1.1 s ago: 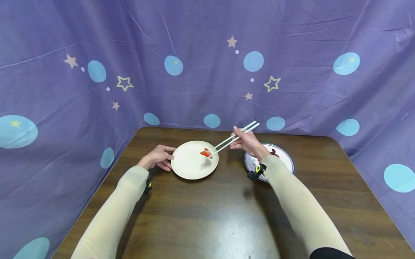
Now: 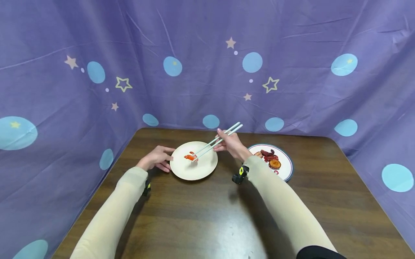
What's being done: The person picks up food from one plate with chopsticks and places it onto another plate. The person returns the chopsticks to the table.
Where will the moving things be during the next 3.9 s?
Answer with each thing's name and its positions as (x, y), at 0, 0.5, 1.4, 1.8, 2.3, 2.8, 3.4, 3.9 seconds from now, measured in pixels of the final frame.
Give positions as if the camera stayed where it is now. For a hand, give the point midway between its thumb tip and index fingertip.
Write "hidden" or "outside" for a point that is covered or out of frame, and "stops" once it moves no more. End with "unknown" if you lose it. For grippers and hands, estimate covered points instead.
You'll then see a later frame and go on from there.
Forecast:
pale green chopsticks: (217, 141) (212, 144) (207, 145) (207, 145) (207, 145) (211, 144) (217, 144) (224, 143)
right hand: (212, 134) (208, 136) (202, 138) (201, 138) (201, 138) (205, 136) (212, 136) (219, 135)

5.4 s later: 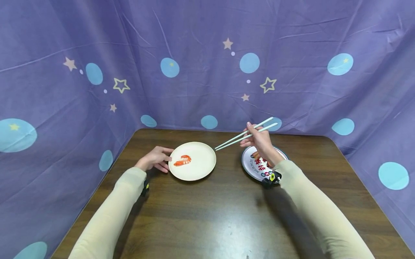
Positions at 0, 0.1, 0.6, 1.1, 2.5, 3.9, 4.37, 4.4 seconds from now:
pale green chopsticks: (245, 135) (247, 135) (254, 134) (260, 135) (280, 138) (303, 148) (306, 152) (306, 152)
right hand: (241, 127) (243, 127) (250, 126) (256, 127) (276, 130) (299, 141) (300, 144) (300, 145)

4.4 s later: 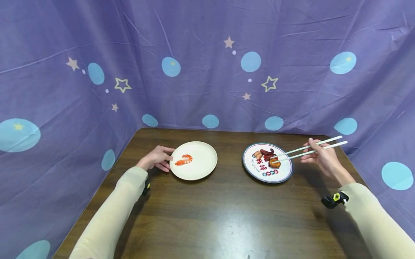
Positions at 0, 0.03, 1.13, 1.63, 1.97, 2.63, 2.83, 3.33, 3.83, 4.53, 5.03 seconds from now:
pale green chopsticks: (307, 150) (307, 150) (309, 153) (308, 153) (305, 152) (302, 150) (302, 150) (301, 149) (299, 147) (296, 146) (294, 144)
round orange-brown food piece: (274, 163) (274, 163) (274, 163) (274, 163) (273, 162) (272, 162) (272, 161) (271, 159) (270, 157) (268, 156) (266, 154)
right hand: (302, 143) (302, 143) (303, 146) (302, 145) (300, 145) (299, 143) (299, 143) (298, 143) (296, 140) (293, 138) (290, 137)

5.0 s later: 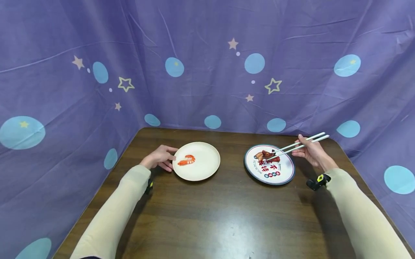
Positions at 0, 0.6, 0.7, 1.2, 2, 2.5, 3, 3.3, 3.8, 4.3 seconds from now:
pale green chopsticks: (296, 146) (292, 144) (291, 144) (283, 142) (270, 139) (262, 140) (256, 139) (250, 140) (243, 140) (239, 140)
round orange-brown food piece: (268, 155) (263, 154) (262, 154) (255, 152) (243, 150) (235, 151) (230, 150) (225, 151) (218, 152) (214, 152)
right hand: (292, 139) (287, 137) (286, 137) (279, 135) (266, 133) (259, 133) (252, 131) (247, 132) (240, 132) (235, 132)

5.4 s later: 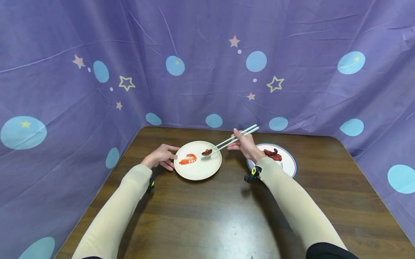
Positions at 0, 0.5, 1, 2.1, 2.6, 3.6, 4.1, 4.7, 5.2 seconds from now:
pale green chopsticks: (232, 140) (229, 141) (226, 141) (223, 141) (223, 141) (224, 141) (226, 141) (227, 141) (230, 141)
round orange-brown food piece: (207, 152) (204, 153) (201, 152) stops
right hand: (228, 133) (226, 133) (222, 133) (219, 133) (219, 133) (220, 134) (221, 133) (224, 134) (226, 133)

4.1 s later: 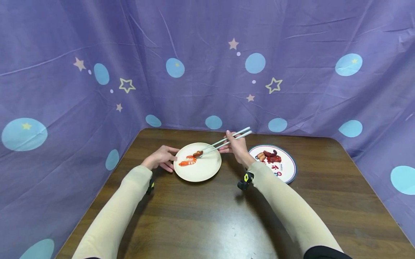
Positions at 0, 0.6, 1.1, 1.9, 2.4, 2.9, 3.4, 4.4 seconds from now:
pale green chopsticks: (226, 142) (227, 142) (229, 142) (235, 143) (236, 143) (240, 143) (248, 141) (258, 140)
right hand: (221, 135) (224, 135) (226, 134) (230, 136) (231, 137) (236, 136) (242, 134) (254, 133)

